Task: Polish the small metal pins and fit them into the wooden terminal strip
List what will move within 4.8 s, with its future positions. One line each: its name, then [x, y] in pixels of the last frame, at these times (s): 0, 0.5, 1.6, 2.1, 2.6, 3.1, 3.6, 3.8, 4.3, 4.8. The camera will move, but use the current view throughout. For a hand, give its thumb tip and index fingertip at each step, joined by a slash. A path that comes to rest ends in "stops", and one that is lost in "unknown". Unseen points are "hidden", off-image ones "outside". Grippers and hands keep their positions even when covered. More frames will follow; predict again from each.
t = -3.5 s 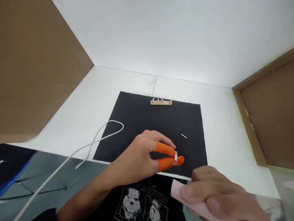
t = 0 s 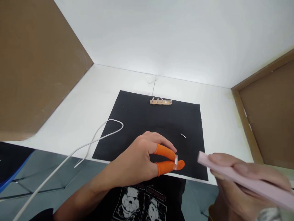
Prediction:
pink polishing stick: [248, 182] [247, 190] [249, 185] [247, 198] [244, 198] [242, 197] [250, 177] [217, 215] [239, 199] [249, 184]
left hand: [178, 167]/[178, 166] [178, 167]/[177, 166] [178, 168]/[177, 167] [178, 172]/[179, 171] [178, 171]/[179, 171] [177, 172]/[180, 173] [177, 172]/[179, 172] [178, 168]/[178, 168] [178, 169]/[179, 167] [177, 168]/[178, 165]
right hand: [240, 197]/[225, 177] [223, 191]/[228, 183] [206, 180]/[229, 179] [239, 199]/[239, 192] unknown

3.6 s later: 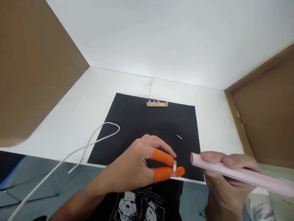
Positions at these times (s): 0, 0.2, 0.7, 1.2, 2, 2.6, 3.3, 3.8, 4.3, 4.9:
pink polishing stick: [241, 174] [212, 213] [232, 196] [240, 181] [236, 182] [240, 160] [202, 149] [200, 143] [198, 141] [198, 143]
small silvery pin: [175, 169] [172, 165] [174, 166] [173, 165] [173, 163] [172, 160] [163, 103] [165, 102] [164, 100] [164, 99]
left hand: [174, 173]/[176, 173] [175, 169]/[175, 169] [176, 170]/[176, 169] [175, 169]/[175, 166] [175, 168]/[175, 167] [173, 164]/[174, 162] [161, 104]/[162, 105] [164, 103]/[164, 99] [162, 101]/[163, 104] [164, 100]/[163, 96]
right hand: [202, 175]/[224, 170] [211, 209]/[204, 198] [204, 194]/[212, 186] [203, 178]/[220, 174] [208, 175]/[215, 174] [201, 155]/[223, 152] [185, 149]/[194, 146] [185, 141]/[193, 139] [183, 139]/[190, 137] [184, 142]/[191, 139]

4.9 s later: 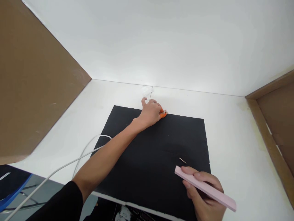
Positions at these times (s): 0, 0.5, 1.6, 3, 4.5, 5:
pink polishing stick: [204, 187] [205, 188] [196, 205] [193, 207] [179, 219] [194, 198]
wooden terminal strip: [161, 113] [161, 113] hidden [157, 128] stops
small silvery pin: hidden hidden hidden [164, 145] [152, 154] [151, 154]
right hand: [184, 179]/[194, 179] [185, 181]/[194, 180] [178, 196]/[187, 194] [176, 198]/[184, 196] [162, 209]/[171, 208] [179, 188]/[185, 182]

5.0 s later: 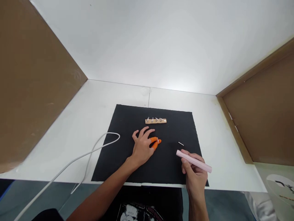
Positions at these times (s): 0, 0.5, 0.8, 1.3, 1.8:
pink polishing stick: [194, 161] [196, 160] [214, 117] [212, 75] [215, 67]
small silvery pin: [158, 141] [158, 139] [168, 108] [175, 79] [176, 77]
left hand: [153, 141]/[157, 142] [157, 138]/[158, 140] [169, 110]/[169, 111] [175, 79]/[177, 79] [175, 78]/[177, 78]
right hand: [184, 157]/[187, 154] [189, 158]/[188, 153] [198, 120]/[205, 114] [192, 80]/[205, 69] [190, 80]/[212, 56]

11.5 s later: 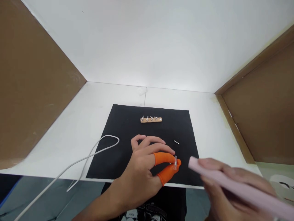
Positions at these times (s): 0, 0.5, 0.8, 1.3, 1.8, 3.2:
pink polishing stick: [241, 189] [243, 201] [245, 209] outside [241, 206] [247, 192]
small silvery pin: [175, 162] [176, 163] [175, 166] [177, 168] [175, 165] [176, 164]
left hand: [176, 162]/[176, 166] [177, 163]/[176, 167] [176, 166]/[176, 170] [175, 167]/[177, 173] [175, 165]/[176, 171] [175, 162]/[177, 166]

